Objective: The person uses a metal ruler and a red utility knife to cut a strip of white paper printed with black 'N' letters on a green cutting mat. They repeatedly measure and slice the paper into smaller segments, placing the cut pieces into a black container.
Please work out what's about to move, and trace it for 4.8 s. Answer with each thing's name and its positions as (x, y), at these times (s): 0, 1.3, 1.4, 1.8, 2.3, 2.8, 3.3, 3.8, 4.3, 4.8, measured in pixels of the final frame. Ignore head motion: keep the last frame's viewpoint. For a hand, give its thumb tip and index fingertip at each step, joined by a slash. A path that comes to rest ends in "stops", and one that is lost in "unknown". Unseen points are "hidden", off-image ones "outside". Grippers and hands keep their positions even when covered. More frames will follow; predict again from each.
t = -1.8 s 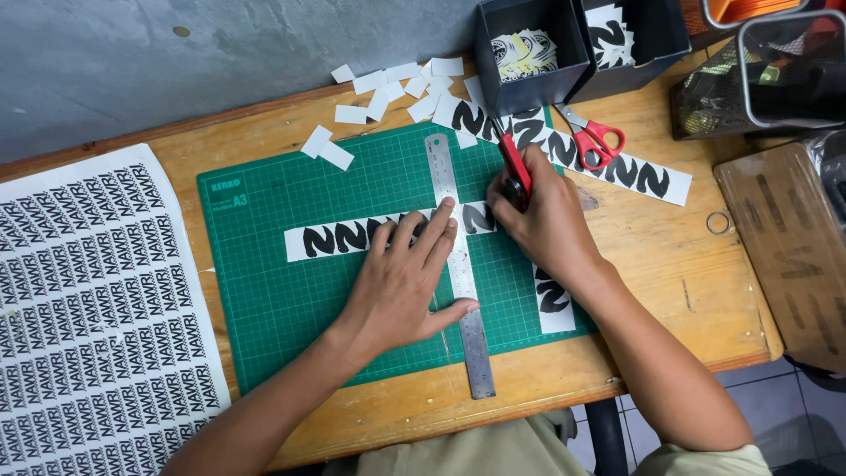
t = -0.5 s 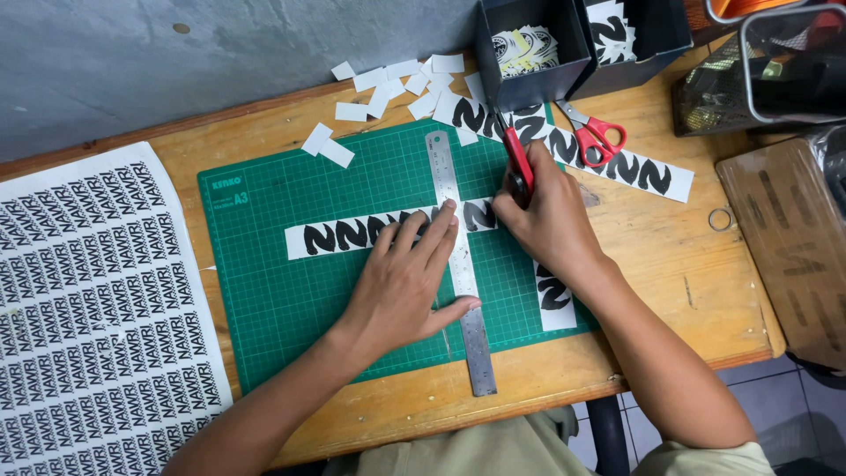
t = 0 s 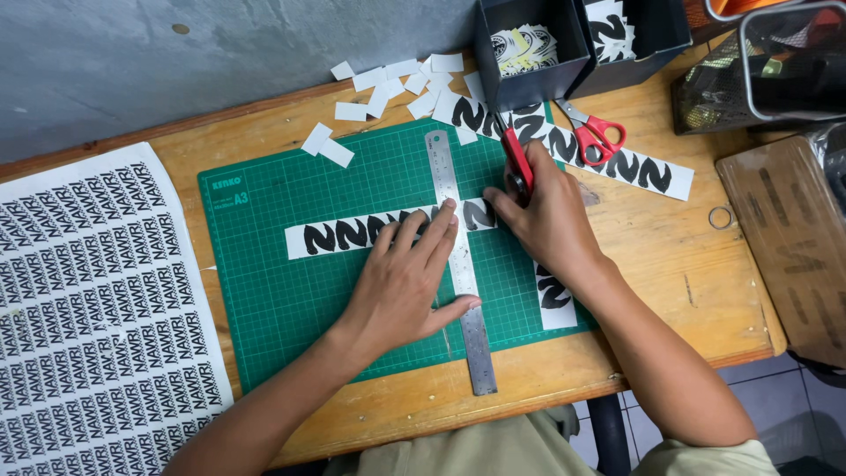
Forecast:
red utility knife: (517, 157) (501, 217) (491, 228) (478, 247) (476, 237) (466, 241) (472, 263) (524, 290) (533, 296) (513, 288)
white paper strip with black N letters: (391, 230) (388, 230) (388, 231) (387, 229) (387, 228) (384, 227) (382, 228) (368, 233) stops
small cut paper piece with one N: hidden hidden hidden hidden hidden hidden (478, 213) (486, 241) (491, 239) (492, 234)
left hand: (481, 301)/(454, 225) (481, 305)/(453, 225) (481, 304)/(453, 225) (475, 306)/(453, 222) (472, 308)/(453, 224) (473, 309)/(450, 228) (476, 302)/(451, 225) (479, 303)/(453, 225) (478, 301)/(473, 234) (480, 300)/(482, 229)
right hand: (496, 196)/(514, 179) (499, 258)/(509, 190) (494, 271)/(498, 202) (486, 278)/(477, 211) (492, 281)/(481, 214) (483, 282)/(471, 214) (483, 308)/(481, 240) (515, 322)/(523, 267) (529, 319)/(533, 266) (518, 312)/(502, 243)

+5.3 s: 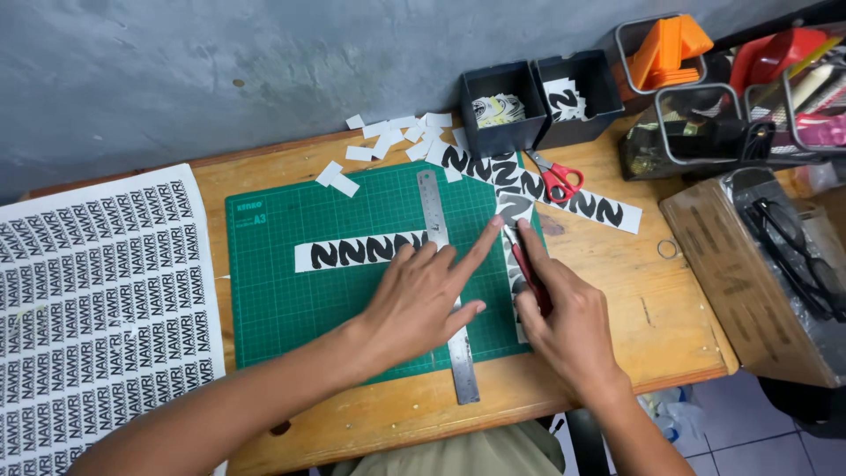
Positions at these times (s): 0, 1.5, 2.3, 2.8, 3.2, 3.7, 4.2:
red utility knife: (526, 268) (544, 188) (475, 262) (450, 266) (444, 274) (465, 260) (466, 254)
metal ruler: (446, 283) (449, 284) (422, 285) (429, 283) (430, 284) (434, 280) (433, 267)
small cut paper piece with one N: (514, 208) (558, 94) stops
left hand: (482, 305)/(498, 222) (463, 294)/(462, 237) (435, 313)/(408, 243) (431, 313)/(390, 242) (452, 329)/(411, 252) (458, 321)/(431, 243) (461, 306)/(428, 234)
right hand: (530, 289)/(521, 225) (547, 219)/(541, 162) (478, 290)/(473, 237) (452, 287)/(450, 241) (452, 300)/(453, 221) (467, 287)/(488, 211) (465, 282)/(481, 210)

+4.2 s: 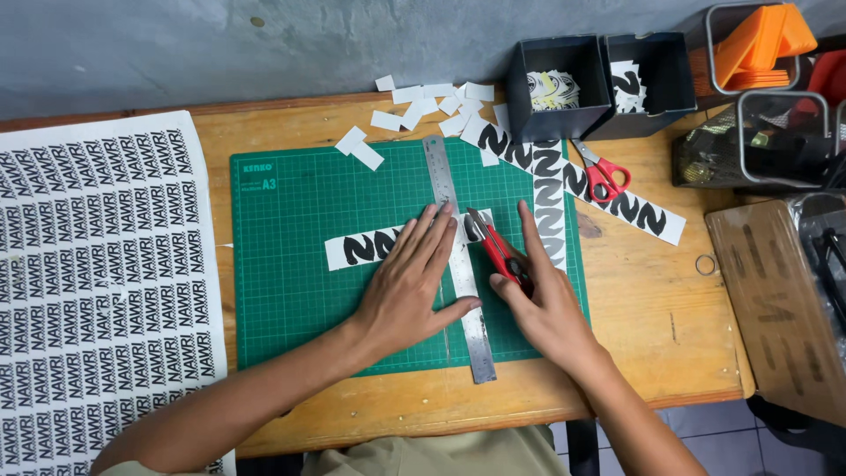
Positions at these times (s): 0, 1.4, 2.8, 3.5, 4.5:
red utility knife: (498, 250) (507, 230) (510, 233) (513, 231) (531, 217)
left hand: (484, 303)/(458, 221) (479, 299)/(461, 228) (481, 294)/(462, 235) (482, 297)/(461, 242) (483, 305)/(461, 245)
right hand: (495, 281)/(520, 202) (505, 252)/(503, 203) (505, 255)/(505, 203) (508, 253)/(513, 200) (519, 245)/(536, 191)

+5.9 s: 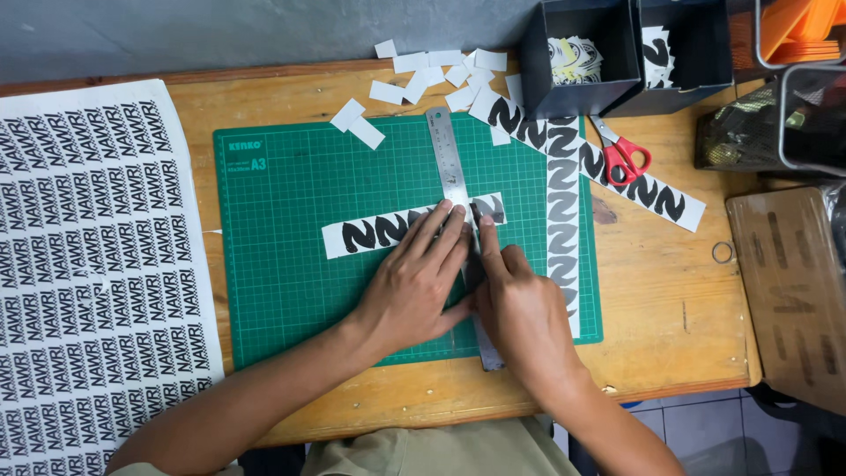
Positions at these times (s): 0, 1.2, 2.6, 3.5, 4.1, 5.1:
red utility knife: (477, 245) (486, 235) (500, 244) (547, 237) (586, 231) (654, 159)
white paper strip with black N letters: (414, 226) (409, 227) (394, 233) (393, 235) (403, 243) (404, 241)
small cut paper piece with one N: (489, 209) (489, 209) (489, 204) (507, 201) (582, 163) (649, 47)
left hand: (485, 303)/(466, 233) (481, 299)/(465, 232) (484, 299)/(470, 230) (483, 299)/(478, 219) (538, 283)/(582, 189) (595, 179)/(662, 85)
right hand: (496, 282)/(483, 219) (502, 269)/(491, 210) (509, 261)/(495, 211) (526, 262)/(515, 207) (583, 243)/(592, 176) (648, 180)/(675, 110)

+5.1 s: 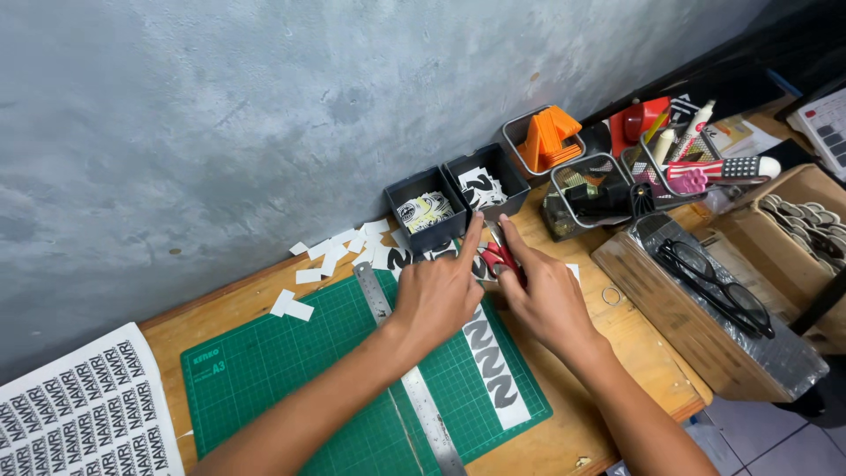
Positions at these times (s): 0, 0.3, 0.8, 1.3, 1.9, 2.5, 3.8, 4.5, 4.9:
red utility knife: (504, 257) (468, 315) (438, 369) (429, 369) (435, 354) (412, 354) (407, 358) stops
metal ruler: (408, 370) (406, 368) (393, 372) (380, 379) (394, 362) stops
left hand: (468, 285)/(479, 213) (412, 380)/(415, 328) (411, 435)/(393, 377) (399, 423)/(375, 386) (416, 401)/(388, 356) (418, 401)/(390, 355) (417, 407)/(388, 359) stops
right hand: (505, 273)/(503, 221) (470, 337)/(454, 287) (441, 391)/(431, 343) (435, 390)/(425, 340) (438, 378)/(430, 328) (425, 374)/(405, 327) (427, 377)/(406, 329) (436, 389)/(405, 334) (432, 389)/(405, 332)

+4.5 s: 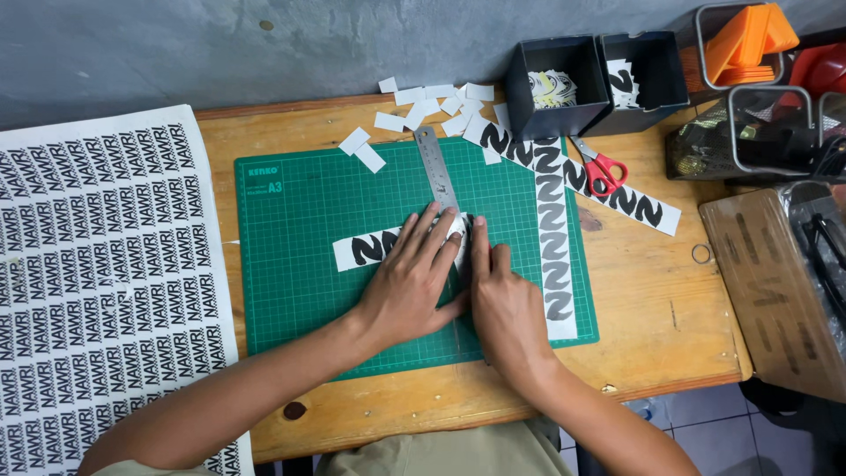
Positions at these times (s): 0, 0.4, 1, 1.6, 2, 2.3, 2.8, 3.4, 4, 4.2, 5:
red utility knife: (468, 251) (469, 250) (483, 237) (471, 247) (464, 253) (477, 245) (479, 243) (475, 245) (484, 238) (503, 230) (516, 239)
white paper strip with black N letters: (395, 245) (397, 245) (397, 244) (396, 244) (396, 243) (396, 245) (395, 250) (395, 250) (394, 253) (397, 251) (424, 235)
left hand: (474, 296)/(458, 238) (470, 297)/(458, 238) (473, 295)/(458, 239) (468, 297)/(458, 238) (470, 297)/(458, 237) (473, 294)/(456, 240) (474, 300)/(456, 243) (474, 299)/(456, 243) (469, 308)/(454, 243) (457, 318)/(440, 242) (479, 301)/(468, 239)
right hand: (491, 282)/(482, 219) (486, 281)/(480, 217) (491, 265)/(489, 211) (487, 276)/(481, 214) (484, 282)/(476, 217) (492, 267)/(486, 217) (492, 263)/(484, 215) (491, 264)/(481, 218) (496, 262)/(491, 215) (510, 253)/(512, 209) (529, 257)/(525, 224)

